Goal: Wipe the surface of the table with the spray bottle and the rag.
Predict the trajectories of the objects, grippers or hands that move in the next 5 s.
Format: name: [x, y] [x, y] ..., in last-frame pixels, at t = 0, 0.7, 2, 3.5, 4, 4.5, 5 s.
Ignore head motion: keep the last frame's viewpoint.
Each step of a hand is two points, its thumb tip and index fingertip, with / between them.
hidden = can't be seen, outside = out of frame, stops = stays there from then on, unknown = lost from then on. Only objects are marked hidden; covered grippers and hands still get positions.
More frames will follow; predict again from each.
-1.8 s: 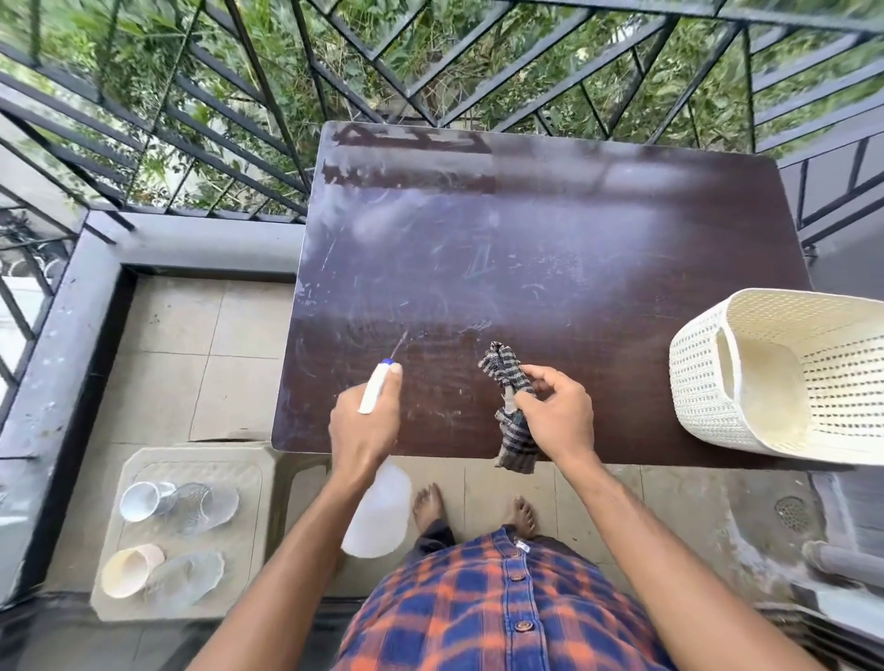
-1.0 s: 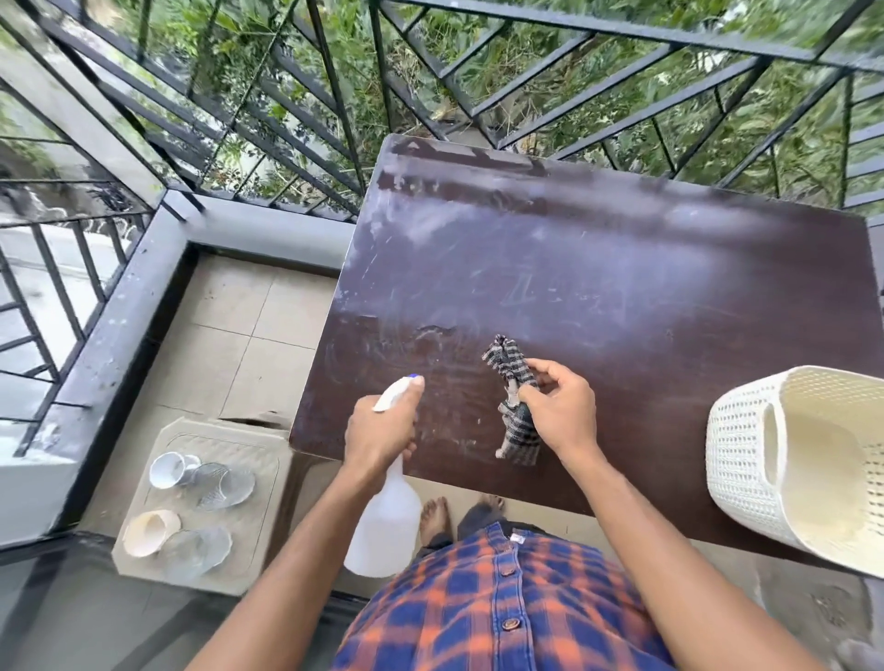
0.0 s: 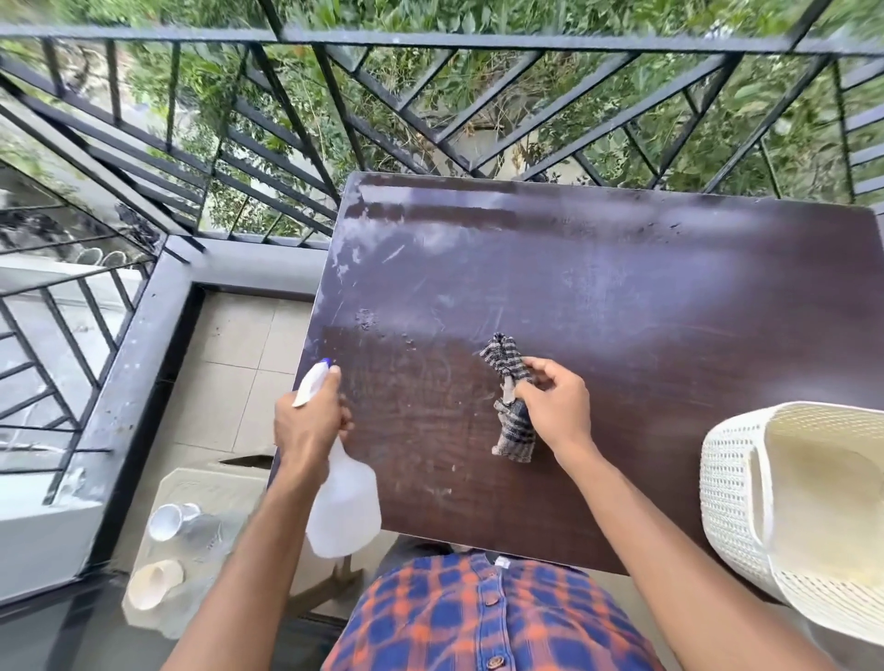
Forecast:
white spray bottle with blue nozzle: [340, 483] [405, 430] [385, 345] [383, 308] [405, 304] [401, 305] [389, 299]
dark striped rag: [511, 396] [524, 351] [481, 295] [473, 289] [492, 303] [494, 302] [527, 228]
left hand: [336, 368]/[341, 395] [436, 333]/[441, 361] [413, 256]/[413, 283] [415, 229]/[415, 251] [429, 220]/[427, 245] [425, 214]/[420, 245] [405, 212]/[406, 235]
right hand: [516, 385]/[514, 363] [534, 348]/[535, 323] [484, 284]/[494, 267] [474, 280]/[480, 260] [494, 294]/[499, 273] [496, 294]/[503, 273] [533, 220]/[547, 209]

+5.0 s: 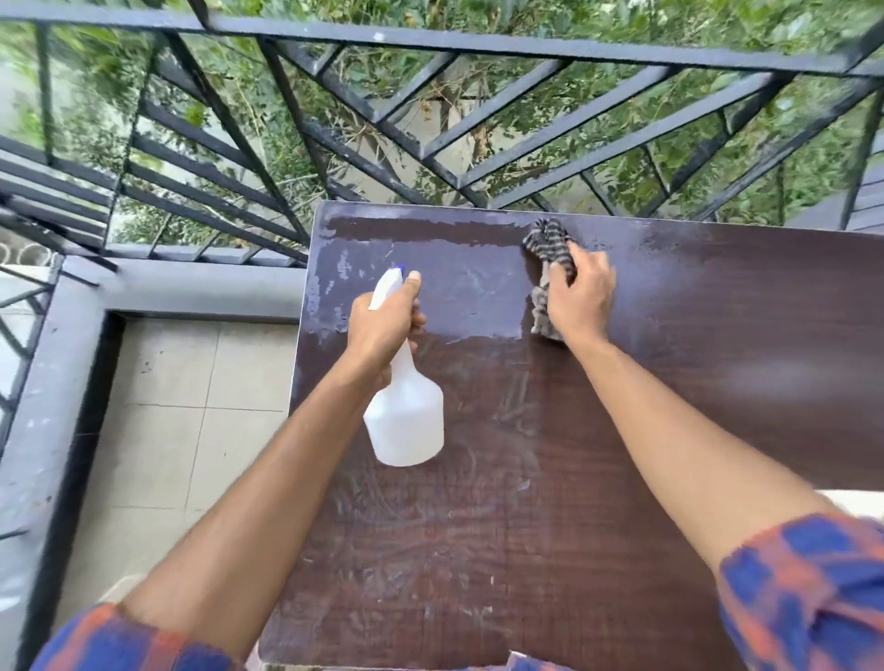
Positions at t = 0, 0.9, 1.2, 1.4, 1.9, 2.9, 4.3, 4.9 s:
white spray bottle with blue nozzle: [403, 390] [307, 393] [317, 400] [306, 413] [305, 438] [386, 475] [458, 453] [457, 452]
dark striped rag: [548, 273] [289, 258] [350, 241] [342, 220] [402, 221] [540, 318] [595, 355] [515, 332]
left hand: [414, 275]/[417, 305] [294, 281]/[297, 306] [298, 285]/[304, 313] [284, 296]/[291, 328] [290, 312]/[304, 343] [386, 338]/[397, 365] [476, 328]/[481, 352] [476, 330]/[480, 356]
right hand: [559, 266]/[571, 249] [306, 273]/[294, 237] [370, 259]/[354, 224] [353, 244]/[349, 206] [399, 241]/[413, 203] [541, 344]/[556, 306] [610, 340]/[599, 328] [509, 358]/[518, 321]

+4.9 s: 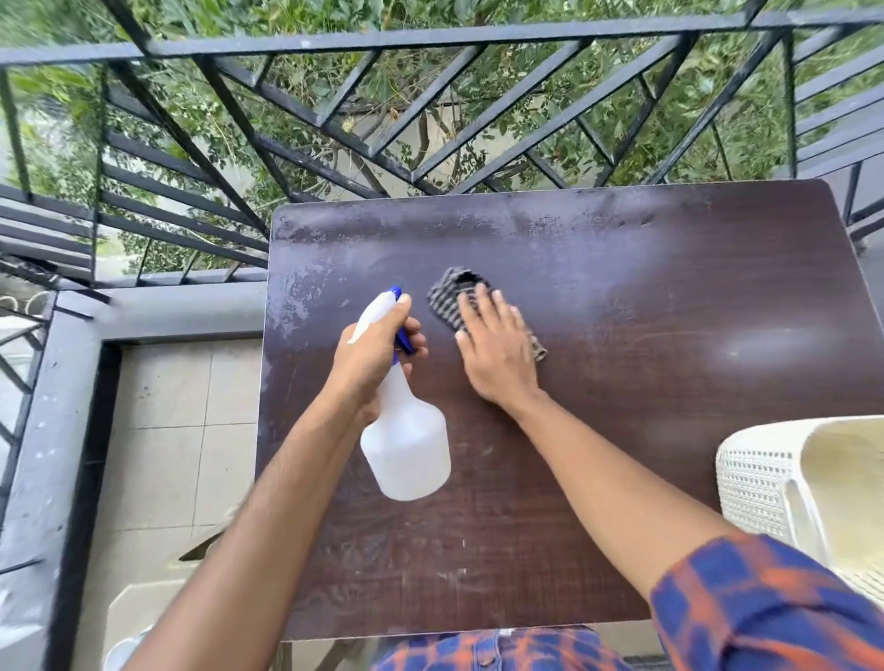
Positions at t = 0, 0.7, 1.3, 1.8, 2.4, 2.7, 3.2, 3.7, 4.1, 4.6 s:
white spray bottle with blue nozzle: [402, 415] [372, 371] [315, 418] [247, 451] [207, 537] [199, 587] [194, 661] outside [262, 641] [325, 629]
dark striped rag: [467, 307] [428, 232] [328, 248] [310, 213] [300, 368] [264, 373] [319, 373] [375, 424] [344, 458] [439, 385]
left hand: [409, 300]/[416, 324] [359, 261]/[370, 285] [280, 307]/[297, 330] [205, 345]/[226, 369] [185, 415]/[200, 439] [182, 456]/[197, 481] [197, 517]/[217, 541] [225, 526]/[233, 556] [282, 503]/[299, 527] [343, 494]/[360, 519]
right hand: [463, 332]/[469, 297] [439, 255]/[435, 227] [336, 272]/[327, 244] [318, 233]/[311, 204] [328, 387]/[307, 364] [276, 404]/[256, 365] [335, 407]/[322, 371] [406, 455]/[381, 424] [369, 487]/[333, 455] [456, 424]/[435, 383]

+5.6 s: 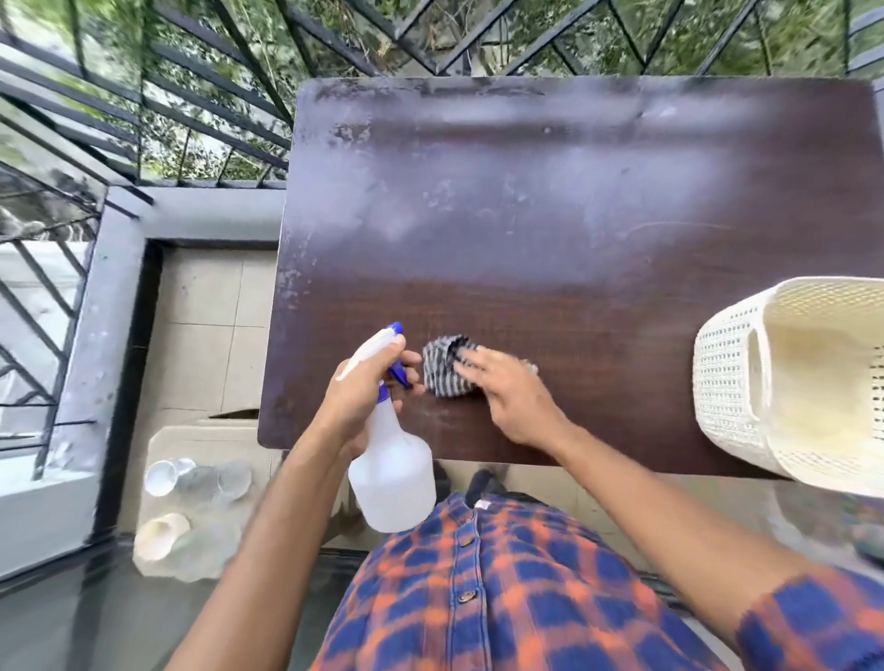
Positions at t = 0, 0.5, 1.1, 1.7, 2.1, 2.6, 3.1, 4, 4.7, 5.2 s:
white spray bottle with blue nozzle: [389, 450] [382, 478] [329, 491] [221, 516] [200, 521] [169, 522] [158, 525] [206, 487] [268, 488] [289, 482]
dark striped rag: [454, 367] [496, 364] [506, 333] [340, 393] [345, 361] [252, 431] [349, 453] [418, 476] [520, 476] [512, 404]
left hand: [400, 340]/[416, 363] [384, 365]/[404, 385] [366, 381]/[376, 404] [235, 410]/[243, 433] [193, 422]/[209, 435] [162, 425]/[177, 439] [153, 430]/[166, 446] [217, 397]/[226, 414] [301, 397]/[303, 414] [322, 391]/[328, 405]
right hand: [495, 388]/[462, 365] [538, 347]/[517, 325] [507, 364]/[500, 329] [351, 438]/[326, 394] [363, 383]/[343, 349] [280, 448]/[235, 441] [384, 459]/[344, 470] [431, 491]/[413, 496] [545, 510]/[509, 485] [516, 451]/[512, 401]

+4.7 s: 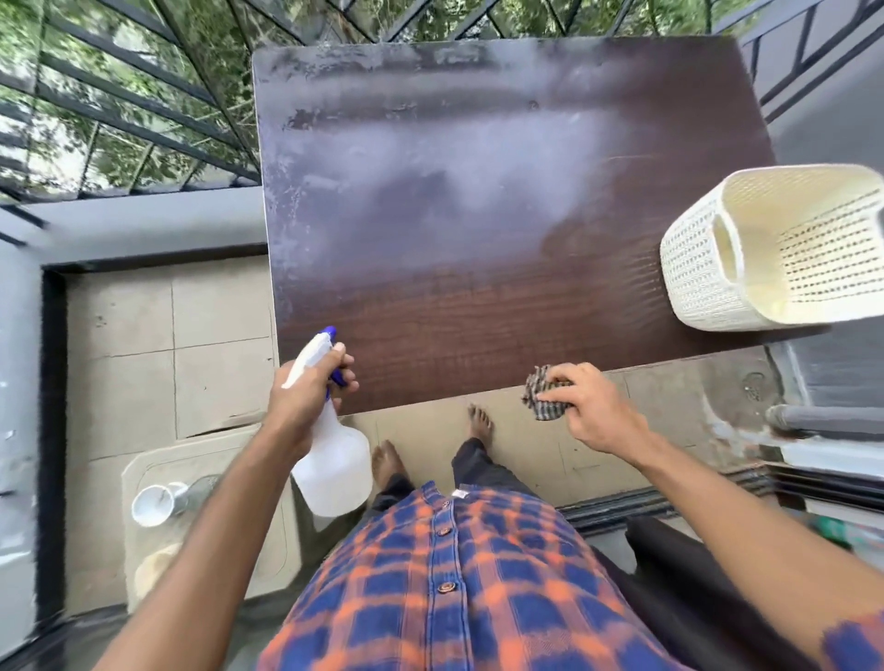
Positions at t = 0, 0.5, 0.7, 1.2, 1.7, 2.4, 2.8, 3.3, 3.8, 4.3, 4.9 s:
white spray bottle with blue nozzle: [330, 443] [353, 430] [362, 425] [372, 428] [334, 479] [280, 499] [239, 480] [225, 365] [238, 189] [287, 173] [296, 228]
dark striped rag: [547, 393] [528, 331] [454, 393] [455, 304] [391, 269] [318, 349] [272, 406] [265, 287] [248, 98] [454, 57] [303, 174]
left hand: [343, 348]/[349, 363] [366, 336]/[375, 349] [375, 333]/[383, 348] [354, 335]/[366, 347] [291, 403]/[294, 403] [238, 418]/[244, 426] [207, 392]/[212, 400] [207, 272]/[218, 283] [225, 93]/[235, 112] [285, 81]/[292, 95] [292, 136]/[300, 148]
right hand: [581, 411]/[543, 400] [542, 369]/[529, 326] [489, 413]/[453, 384] [483, 338]/[458, 306] [416, 274]/[386, 243] [360, 343]/[309, 337] [300, 404]/[267, 407] [307, 287]/[262, 282] [272, 97]/[239, 81] [468, 60]/[469, 34] [329, 213]/[304, 183]

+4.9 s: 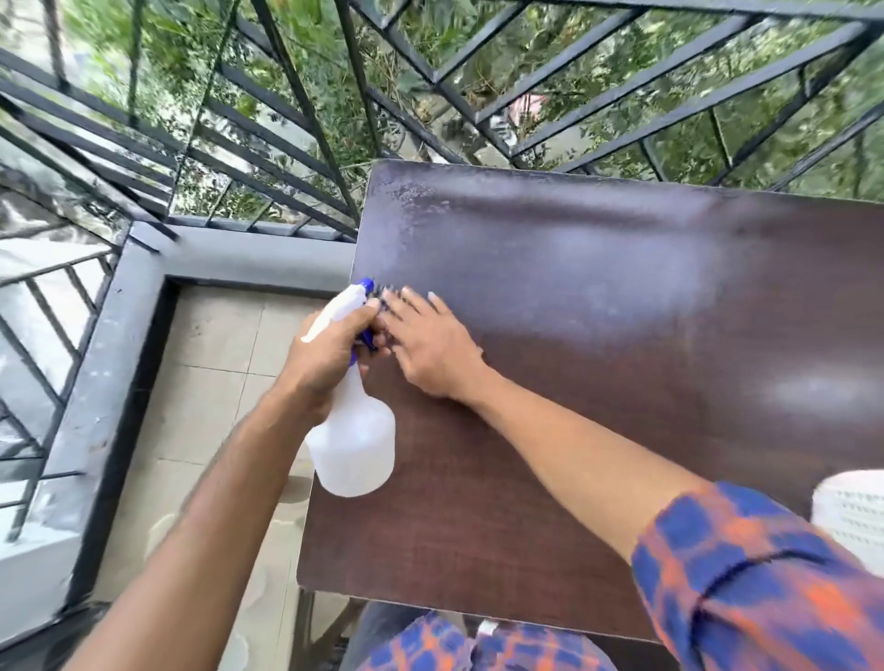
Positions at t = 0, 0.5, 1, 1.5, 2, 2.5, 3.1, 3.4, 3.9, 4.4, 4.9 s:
white spray bottle with blue nozzle: [351, 412] [324, 508] [256, 628] outside outside [444, 651] [587, 619] [593, 618] [568, 564] [551, 575] [522, 606]
dark striped rag: [387, 304] [510, 288] [524, 465] [323, 546] [709, 595] [685, 541] [639, 360] [640, 418] [593, 363] [711, 547] [575, 583]
left hand: [375, 303]/[379, 323] [349, 391]/[350, 406] [304, 508]/[303, 530] [297, 563]/[306, 568] [410, 569]/[411, 594] [504, 542]/[508, 564] [601, 490]/[615, 507] [602, 487]/[616, 508] [589, 443]/[597, 465] [590, 466]/[595, 486] [554, 494]/[560, 512]
right hand: [403, 350]/[385, 312] [499, 316]/[522, 275] [528, 504]/[534, 459] [312, 581]/[310, 532] [693, 624]/[737, 594] [672, 575]/[709, 540] [628, 387]/[655, 345] [648, 455]/[652, 408] [605, 398]/[599, 351] [680, 583]/[729, 536] [597, 627]/[578, 572]

